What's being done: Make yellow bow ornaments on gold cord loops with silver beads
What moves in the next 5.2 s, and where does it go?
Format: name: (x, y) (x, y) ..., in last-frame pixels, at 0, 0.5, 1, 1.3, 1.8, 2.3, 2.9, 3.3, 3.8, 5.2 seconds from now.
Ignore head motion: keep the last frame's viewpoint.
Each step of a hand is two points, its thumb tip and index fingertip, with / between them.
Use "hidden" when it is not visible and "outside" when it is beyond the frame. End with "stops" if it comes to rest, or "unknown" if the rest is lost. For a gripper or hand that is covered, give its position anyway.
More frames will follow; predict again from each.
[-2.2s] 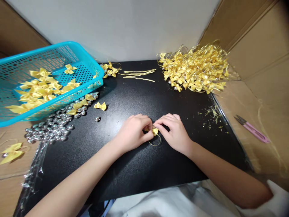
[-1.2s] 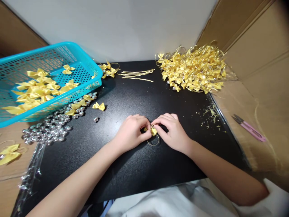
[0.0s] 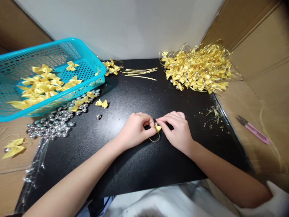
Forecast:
left hand: (154, 128)/(152, 132) (153, 128)/(152, 132) (153, 130)/(152, 133) (153, 131)/(151, 134) (154, 130)/(151, 134) (154, 132)/(151, 135) (154, 130)/(152, 133) (154, 131)/(151, 134) (154, 131)/(152, 134) (157, 126)/(157, 128)

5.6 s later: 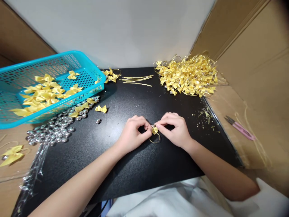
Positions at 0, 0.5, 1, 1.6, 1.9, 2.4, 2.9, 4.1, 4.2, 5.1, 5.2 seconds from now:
pink thread snips: (240, 128) (240, 128) (240, 128) (240, 128) (240, 128) (240, 128) (240, 128) (240, 128) (238, 127) (214, 131) (185, 133)
left hand: (150, 129)/(150, 133) (154, 130)/(153, 128) (154, 130)/(153, 127) (152, 133)/(154, 128) (154, 133)/(154, 128) (153, 132)/(150, 130) (151, 132)/(147, 133) (157, 137)/(160, 133) (156, 137)/(160, 132) (156, 137)/(162, 130) (156, 137)/(161, 130)
right hand: (156, 124)/(155, 128) (156, 125)/(156, 130) (156, 125)/(157, 131) (158, 124)/(157, 130) (157, 125)/(158, 131) (158, 123)/(157, 126) (161, 122)/(163, 125) (221, 117)/(225, 115) (229, 123)/(234, 122) (214, 125)/(214, 127) (186, 132)/(189, 134)

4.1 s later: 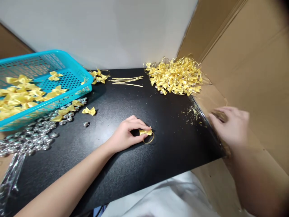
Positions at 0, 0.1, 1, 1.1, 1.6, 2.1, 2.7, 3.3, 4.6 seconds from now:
yellow bow ornament with gold loop and silver bead: (146, 132) (146, 132) (148, 131) (147, 131) (147, 131) (147, 131) (145, 131) (145, 131) (145, 121)
pink thread snips: (220, 116) (220, 121) (193, 128) (168, 132) (157, 131) (158, 130) (218, 114) (218, 117) (218, 117)
thin gold cord offcut: hidden hidden hidden hidden hidden hidden (137, 119) (137, 112) (136, 110)
left hand: (149, 135)/(152, 132) (148, 136)/(152, 131) (148, 136)/(153, 129) (148, 136)/(153, 129) (147, 136)/(154, 128) (147, 136)/(153, 128) (134, 116)/(140, 116) (132, 120)/(131, 112) (143, 124)/(141, 126)
right hand: (207, 113)/(211, 111) (214, 118)/(219, 117) (201, 120)/(201, 122) (177, 128)/(179, 131) (159, 131)/(159, 133) (156, 131)/(158, 134) (211, 114)/(212, 114) (150, 136)/(148, 131) (147, 124)/(149, 126)

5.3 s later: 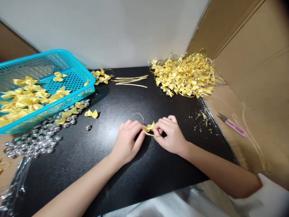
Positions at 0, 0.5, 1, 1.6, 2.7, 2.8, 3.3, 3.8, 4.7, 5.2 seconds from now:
yellow bow ornament with gold loop and silver bead: (151, 127) (149, 128) (150, 127) (149, 130) (149, 128) (149, 128) (150, 129) (152, 133) (164, 130) (161, 128)
left hand: (146, 130)/(147, 133) (145, 130)/(143, 133) (146, 130)/(146, 133) (147, 131)/(145, 135) (146, 130)/(147, 132) (146, 131)/(147, 131) (146, 131)/(147, 133) (150, 135)/(151, 134) (161, 131)/(166, 128) (161, 129)/(164, 126)
right hand: (155, 128)/(157, 134) (154, 128)/(156, 136) (153, 131)/(155, 137) (152, 131)/(155, 138) (153, 130)/(154, 134) (153, 130)/(154, 134) (155, 130)/(156, 135) (157, 128)/(157, 133) (197, 117)/(195, 117) (229, 121)/(229, 123)

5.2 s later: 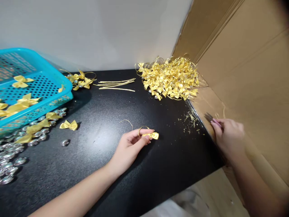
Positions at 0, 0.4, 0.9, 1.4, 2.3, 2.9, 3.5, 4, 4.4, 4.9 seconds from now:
yellow bow ornament with gold loop and silver bead: (151, 136) (150, 135) (148, 134) (148, 135) (151, 135) (155, 140) (155, 139) (152, 138) (150, 145) (142, 136)
pink thread snips: (216, 122) (160, 138) (160, 138) (160, 139) (183, 123) (214, 127) stops
left hand: (151, 136)/(154, 133) (153, 137)/(154, 137) (152, 134)/(152, 137) (152, 135)/(152, 137) (152, 135)/(153, 137) (154, 143)/(151, 142) (150, 144)/(150, 146) (148, 145)/(146, 140) (151, 144)/(150, 135) (144, 137)/(141, 135)
right hand: (213, 121)/(213, 122) (162, 141)/(159, 141) (161, 140)/(159, 140) (160, 141)/(158, 140) (185, 126)/(182, 125) (186, 129)/(189, 121) (156, 139)/(160, 141) (157, 139)/(159, 146) (150, 139)/(150, 144) (144, 138)/(145, 136)

